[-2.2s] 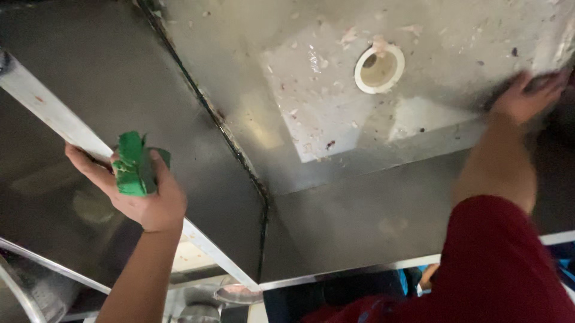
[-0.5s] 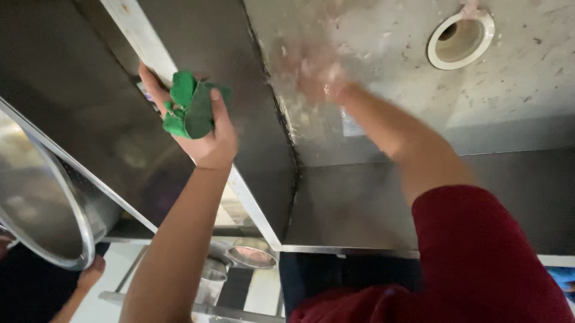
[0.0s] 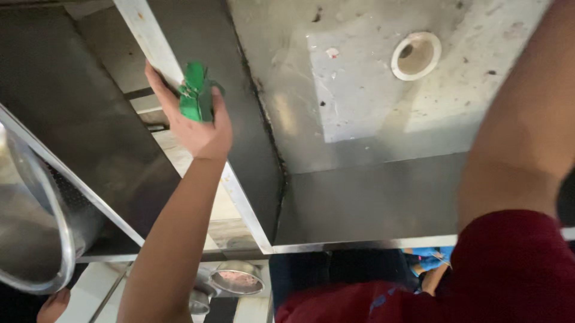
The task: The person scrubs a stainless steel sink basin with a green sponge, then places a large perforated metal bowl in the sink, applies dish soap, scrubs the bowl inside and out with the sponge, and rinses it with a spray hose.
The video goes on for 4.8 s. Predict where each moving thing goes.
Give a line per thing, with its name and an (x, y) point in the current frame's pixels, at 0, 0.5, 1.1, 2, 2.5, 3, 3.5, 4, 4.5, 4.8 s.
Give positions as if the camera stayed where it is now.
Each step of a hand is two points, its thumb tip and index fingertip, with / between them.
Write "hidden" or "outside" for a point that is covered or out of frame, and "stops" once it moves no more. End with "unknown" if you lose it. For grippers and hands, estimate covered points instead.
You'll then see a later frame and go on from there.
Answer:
green scouring sponge: (196, 93) (204, 68) (179, 142) (153, 246) outside outside (33, 90) (97, 186) outside (14, 160)
large perforated metal bowl: (22, 211) (22, 211) (22, 211) (22, 211) (22, 211) outside (38, 163) (44, 185) outside (3, 177)
left hand: (214, 93)/(149, 70) (217, 72)/(199, 48) (199, 150)/(191, 126) (169, 264)/(158, 250) (108, 232)/(115, 224) (93, 222)/(99, 248) (144, 212)/(118, 205) (129, 212)/(129, 219) (155, 187)/(143, 184) (109, 163)/(117, 169)

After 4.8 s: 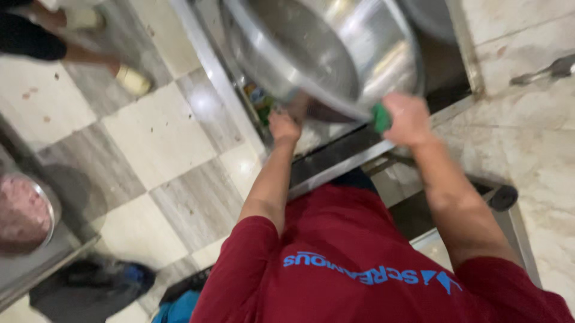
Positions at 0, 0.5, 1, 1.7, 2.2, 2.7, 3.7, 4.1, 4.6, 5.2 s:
green scouring sponge: (381, 118) (396, 143) (402, 121) (375, 129) (394, 160) (509, 97) (477, 98) (466, 87) (456, 83) (462, 85)
large perforated metal bowl: (310, 45) (295, 60) (296, 58) (316, 45) (321, 43) stops
green dish soap pouch: (259, 103) hidden hidden (273, 159) (324, 140) (357, 122) (456, 66) (444, 71) (430, 78) (413, 85)
left hand: (300, 113)/(281, 107) (289, 53)/(276, 59) (294, 109)/(289, 107) (282, 167)/(274, 149) (324, 155)/(299, 118) (370, 123)/(364, 115) (477, 60)/(472, 55) (470, 63)/(466, 55) (445, 77)/(440, 71) (457, 68)/(455, 59)
right hand: (381, 125)/(384, 111) (400, 136)/(393, 126) (409, 122)/(397, 106) (368, 128)/(367, 114) (361, 154)/(372, 150) (481, 92)/(489, 86) (491, 73)/(489, 63) (466, 62)/(468, 53) (446, 58)/(450, 51) (458, 57)/(460, 54)

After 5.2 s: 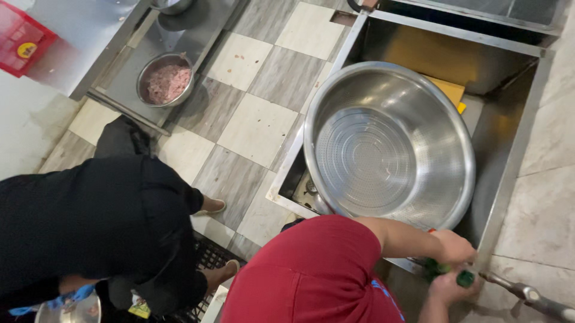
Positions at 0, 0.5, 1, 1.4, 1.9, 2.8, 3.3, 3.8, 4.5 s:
green scouring sponge: (460, 277) (466, 283) (447, 237) (489, 308) outside outside (439, 261) (403, 254) (406, 219)
green dish soap pouch: (433, 256) (437, 270) (437, 257) (437, 234) (413, 264) (407, 288) (398, 215) (365, 188) (386, 191)
left hand: (472, 270)/(478, 266) (477, 281)/(489, 275) (438, 221)/(441, 216) (418, 247)/(436, 252) (352, 265)/(331, 267) (397, 322)/outside (392, 218)/(400, 185) (364, 192)/(364, 182) (382, 194)/(379, 182)
right hand: (471, 252)/(476, 253) (472, 259)/(482, 259) (440, 226)/(449, 223) (440, 262)/(454, 253) (418, 311)/(436, 299) outside (420, 241)/(428, 245) (403, 235)/(399, 231) (426, 205)/(406, 190)

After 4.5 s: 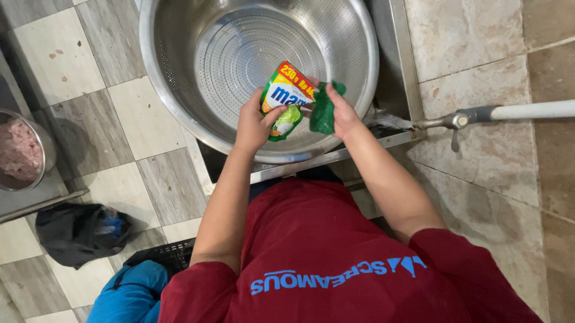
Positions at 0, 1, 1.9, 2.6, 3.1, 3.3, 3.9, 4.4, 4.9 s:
green scouring sponge: (325, 108) (329, 112) (428, 119) (436, 127) (397, 144) (466, 137) (420, 145) (405, 113) (395, 111)
green dish soap pouch: (287, 100) (257, 141) (208, 179) hidden hidden hidden hidden hidden hidden
left hand: (286, 107)/(275, 96) (251, 151)/(243, 149) (203, 181)/(204, 176) (243, 154)/(242, 154) (252, 149)/(249, 145) (254, 148)/(245, 139) (260, 153)/(246, 138) (207, 122)/(207, 117) (220, 125)/(218, 125)
right hand: (331, 81)/(307, 79) (316, 109)/(315, 103) (403, 118)/(433, 108) (412, 119)/(429, 119) (383, 139)/(386, 136) (448, 132)/(470, 127) (467, 126)/(442, 123) (448, 92)/(409, 85) (437, 97)/(406, 86)

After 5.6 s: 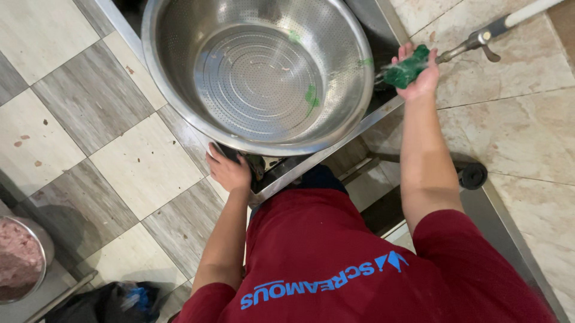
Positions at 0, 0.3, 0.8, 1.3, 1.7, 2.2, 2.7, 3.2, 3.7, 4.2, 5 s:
green scouring sponge: (407, 68) (408, 70) (406, 72) (406, 72) (405, 73) (411, 50) (464, 31) (466, 66) (468, 79) (446, 74) (335, 97)
large perforated metal bowl: (258, 66) (258, 66) (258, 66) (258, 66) (258, 66) (258, 66) (258, 66) (258, 66) (258, 66) (258, 66) (256, 85)
left hand: (239, 151)/(203, 137) (240, 151)/(203, 137) (239, 151)/(204, 136) (239, 152)/(205, 137) (239, 152)/(206, 137) (240, 153)/(207, 137) (241, 152)/(209, 138) (243, 154)/(211, 140) (243, 154)/(212, 140) (243, 153)/(211, 139) (219, 147)/(198, 150)
right hand: (439, 40)/(417, 37) (439, 40)/(420, 37) (441, 43)/(420, 38) (420, 49)/(424, 33) (437, 41)/(421, 38) (462, 4)/(452, 7) outside (474, 45)/(487, 57) (472, 45)/(478, 59) (457, 40)/(463, 53) (342, 102)/(328, 91)

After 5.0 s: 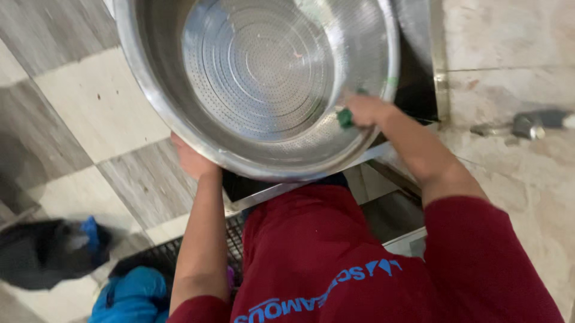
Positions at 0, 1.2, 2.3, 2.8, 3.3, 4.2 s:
green scouring sponge: (348, 115) (312, 47) (312, 47) (317, 59) (213, 121) outside
large perforated metal bowl: (258, 63) (260, 75) (260, 53) (263, 44) (257, 43) (264, 44)
left hand: (199, 129)/(173, 127) (215, 162)/(220, 160) (204, 143)/(192, 146) (203, 143)/(190, 144) (204, 143)/(184, 137) (205, 147)/(195, 149)
right hand: (350, 108)/(339, 89) (326, 44)/(336, 18) (244, 63)/(238, 61) (311, 68)/(327, 43) (231, 119)/(211, 108) (321, 41)/(315, 9)

